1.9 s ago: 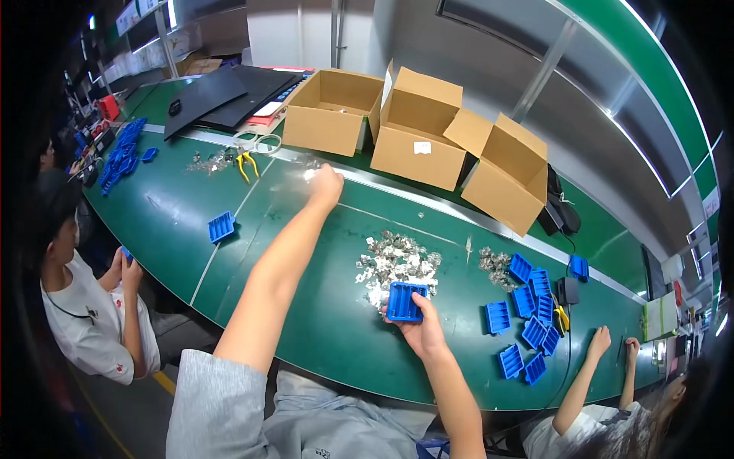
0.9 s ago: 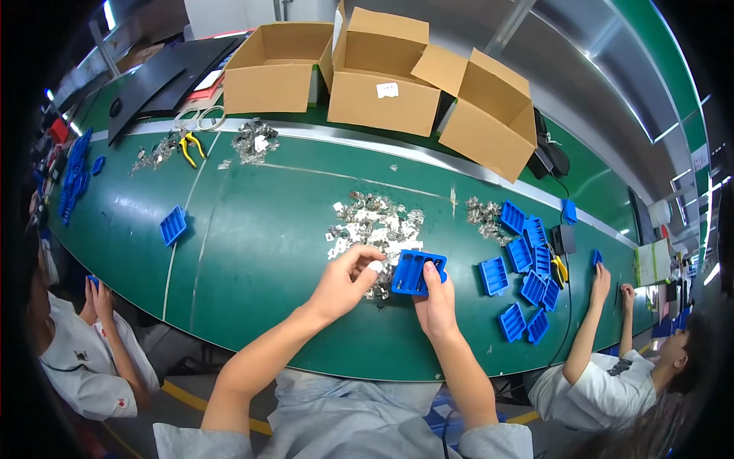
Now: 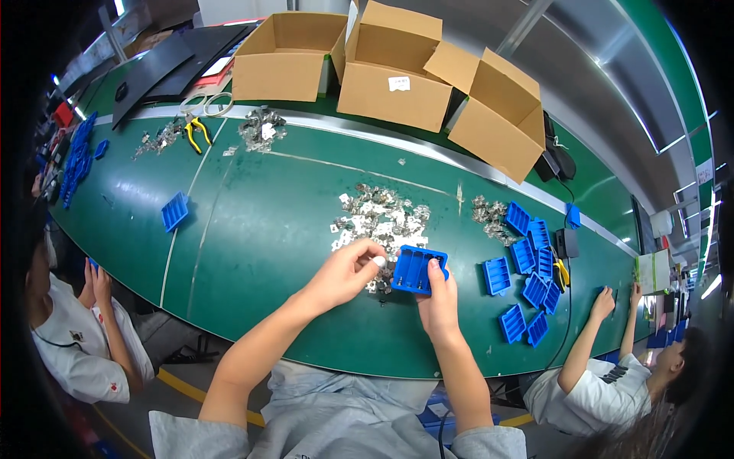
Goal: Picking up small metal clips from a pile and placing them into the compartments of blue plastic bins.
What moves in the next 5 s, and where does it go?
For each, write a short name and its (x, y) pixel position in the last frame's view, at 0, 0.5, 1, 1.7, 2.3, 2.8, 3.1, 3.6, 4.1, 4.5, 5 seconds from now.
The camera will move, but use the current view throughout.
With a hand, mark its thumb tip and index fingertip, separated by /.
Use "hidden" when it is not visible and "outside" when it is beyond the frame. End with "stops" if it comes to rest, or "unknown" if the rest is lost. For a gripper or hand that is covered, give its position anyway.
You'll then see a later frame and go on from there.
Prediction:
blue plastic compartment bin: (419, 271) (394, 279) (391, 278) (391, 278) (399, 286) (403, 288) (406, 284) (393, 284) (394, 281) (400, 289) (400, 288)
left hand: (380, 263)/(384, 258) (379, 260)/(385, 252) (378, 259)/(384, 251) (377, 262)/(383, 252) (388, 274)/(391, 262) (396, 284)/(396, 271) (397, 284)/(400, 265) (375, 266)/(385, 258) (377, 265)/(383, 251) (393, 280)/(392, 269) (395, 281)/(391, 271)
right hand: (433, 260)/(419, 251) (413, 266)/(390, 264) (410, 269)/(388, 264) (406, 272)/(389, 262) (405, 279)/(400, 267) (401, 281)/(406, 273) (404, 285)/(410, 269) (410, 274)/(397, 265) (404, 275)/(394, 270) (406, 281)/(403, 270) (397, 280)/(401, 276)

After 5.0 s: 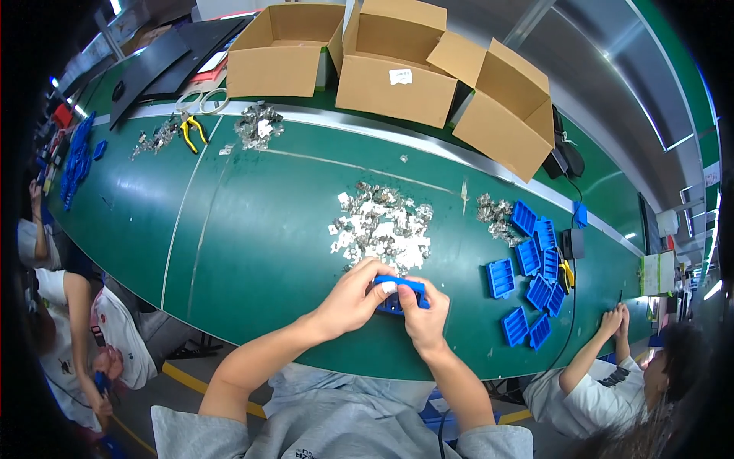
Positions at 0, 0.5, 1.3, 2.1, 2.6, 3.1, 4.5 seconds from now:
blue plastic compartment bin: (400, 294) (425, 277) (450, 268) (440, 270) (428, 273) (425, 268) (417, 273)
small metal clip: hidden hidden (333, 206) (403, 259) (398, 269) (393, 256) (397, 261)
left hand: (396, 288)/(392, 276) (332, 236)/(335, 220) (327, 213)/(330, 206) (392, 262)/(401, 252) (392, 275)/(396, 269) (383, 260)/(389, 252) (386, 269)/(395, 257)
right hand: (398, 286)/(402, 280) (443, 270)/(420, 270) (460, 264)/(434, 264) (434, 268)/(419, 263) (422, 276)/(416, 265) (429, 269)/(414, 264) (411, 275)/(398, 273)

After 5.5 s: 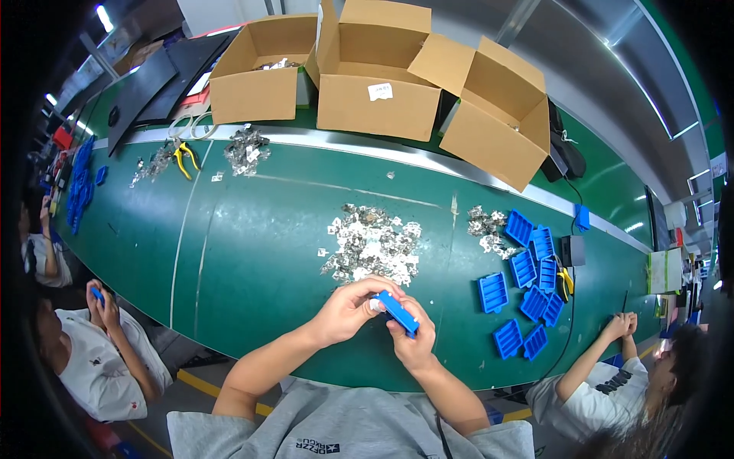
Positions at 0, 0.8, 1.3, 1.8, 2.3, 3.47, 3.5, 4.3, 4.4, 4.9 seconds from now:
blue plastic compartment bin: (396, 312) (173, 253) (153, 244) stops
blue plastic compartment bin: (493, 293) (488, 292) (474, 288) (520, 235) (444, 244) (446, 240) (445, 242) (419, 245) (416, 249) (415, 250)
small metal clip: hidden hidden hidden hidden (404, 244) (382, 206) (381, 203) (388, 205) (392, 216) (393, 221)
left hand: (385, 306)/(397, 293) (167, 249)/(157, 241) (348, 256)/(358, 244) (380, 255)/(387, 249) (389, 249)/(404, 236) (377, 208)/(384, 205) (373, 203)/(379, 202) (377, 217)/(385, 205) (374, 222)/(385, 209) (376, 226)/(390, 213)
right hand: (383, 322)/(397, 303) (487, 300)/(510, 289) (466, 291)/(480, 296) (532, 230)/(513, 207) (450, 233)/(426, 221) (453, 232)/(435, 218) (449, 234)/(435, 219) (423, 238)/(415, 233) stops

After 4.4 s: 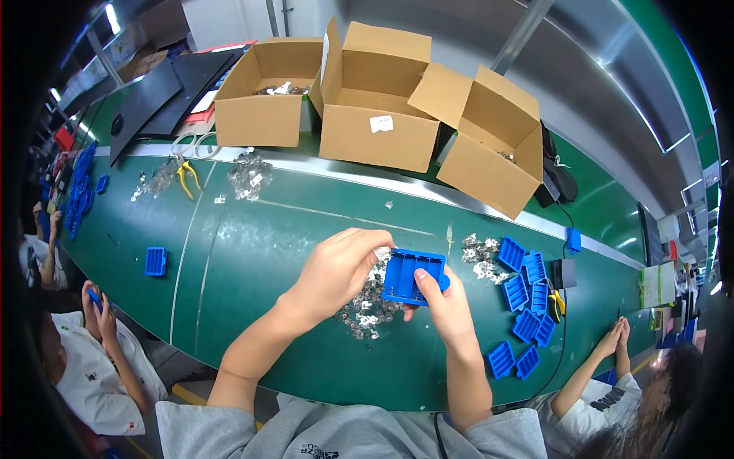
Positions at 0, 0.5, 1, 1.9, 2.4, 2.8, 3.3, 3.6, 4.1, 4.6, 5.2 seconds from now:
blue plastic compartment bin: (414, 278) (413, 278) (413, 277) (397, 287) (405, 294) (409, 296) (426, 277) (437, 265) (434, 265) (433, 274) (428, 263)
small metal clip: hidden hidden hidden hidden hidden hidden hidden hidden hidden (321, 234) (390, 268)
left hand: (375, 253)/(386, 242) (377, 257)/(390, 246) (381, 257)/(389, 244) (393, 268)/(401, 255) (409, 276)/(417, 262) (409, 281)/(417, 269) (321, 187)/(322, 174) (248, 174)/(248, 168) (248, 176)/(243, 173) (320, 233)/(324, 225) (381, 275)/(386, 259)
right hand: (418, 269)/(410, 265) (417, 269)/(410, 265) (418, 269)/(408, 265) (400, 280)/(394, 265) (426, 274)/(401, 270) (427, 276)/(405, 274) (450, 259)/(419, 261) (461, 254)/(426, 255) (456, 256)/(428, 256) (450, 259)/(415, 259) (449, 258)/(418, 252)

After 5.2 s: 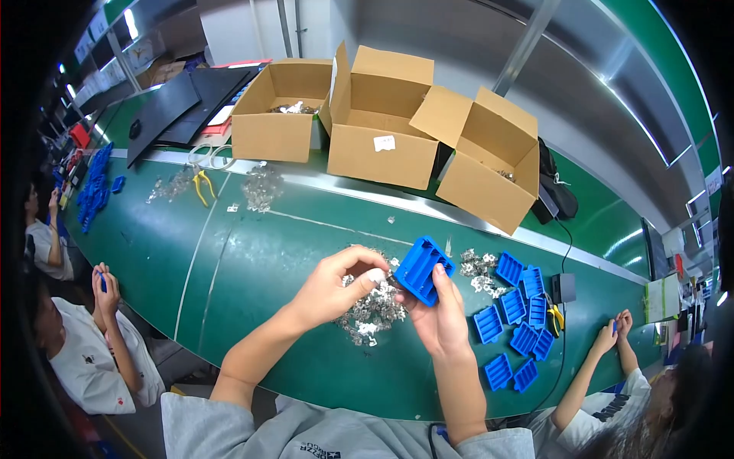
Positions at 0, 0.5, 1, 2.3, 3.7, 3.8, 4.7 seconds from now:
blue plastic compartment bin: (423, 271) (415, 275) (394, 286) (403, 287) (448, 287) (437, 286) (440, 273)
small metal clip: (387, 273) (363, 244) (387, 262) hidden (404, 262) (407, 268) (414, 264)
left hand: (378, 279)/(383, 265) (356, 244)/(360, 238) (374, 267)/(384, 254) (404, 227)/(404, 225) (393, 267)/(403, 254) (392, 270)/(405, 264) (407, 268)/(412, 261)
right hand: (442, 266)/(415, 260) (436, 265)/(413, 258) (403, 273)/(389, 273) (408, 273)/(396, 272) (458, 274)/(444, 261) (447, 271)/(431, 260) (460, 264)/(444, 253)

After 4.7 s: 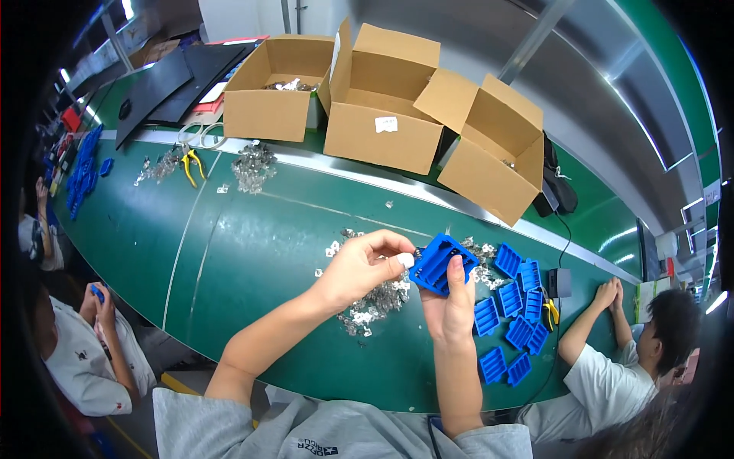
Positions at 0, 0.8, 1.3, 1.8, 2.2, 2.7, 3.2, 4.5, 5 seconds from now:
blue plastic compartment bin: (443, 265) (414, 272) (421, 266) (527, 260) (473, 262) (438, 291) (426, 301) (388, 319) (385, 322)
small metal clip: (415, 254) (396, 246) (387, 231) hidden hidden hidden hidden hidden hidden
small metal clip: hidden hidden hidden hidden hidden hidden (384, 284) (373, 304) (375, 302)
left hand: (408, 258)/(412, 250) (385, 250)/(395, 240) (376, 235)/(381, 226) (432, 235)/(435, 230) (387, 289)/(398, 282) (388, 293)/(398, 279) (379, 289)/(383, 283) (364, 309)/(372, 301) (365, 306)/(373, 293)
right hand: (464, 257)/(446, 243) (427, 257)/(406, 254) (439, 260)/(422, 251) (547, 261)/(527, 241) (489, 261)/(469, 248) (450, 288)/(438, 277) (440, 295)/(420, 285) (399, 312)/(385, 306) (398, 314)/(382, 308)

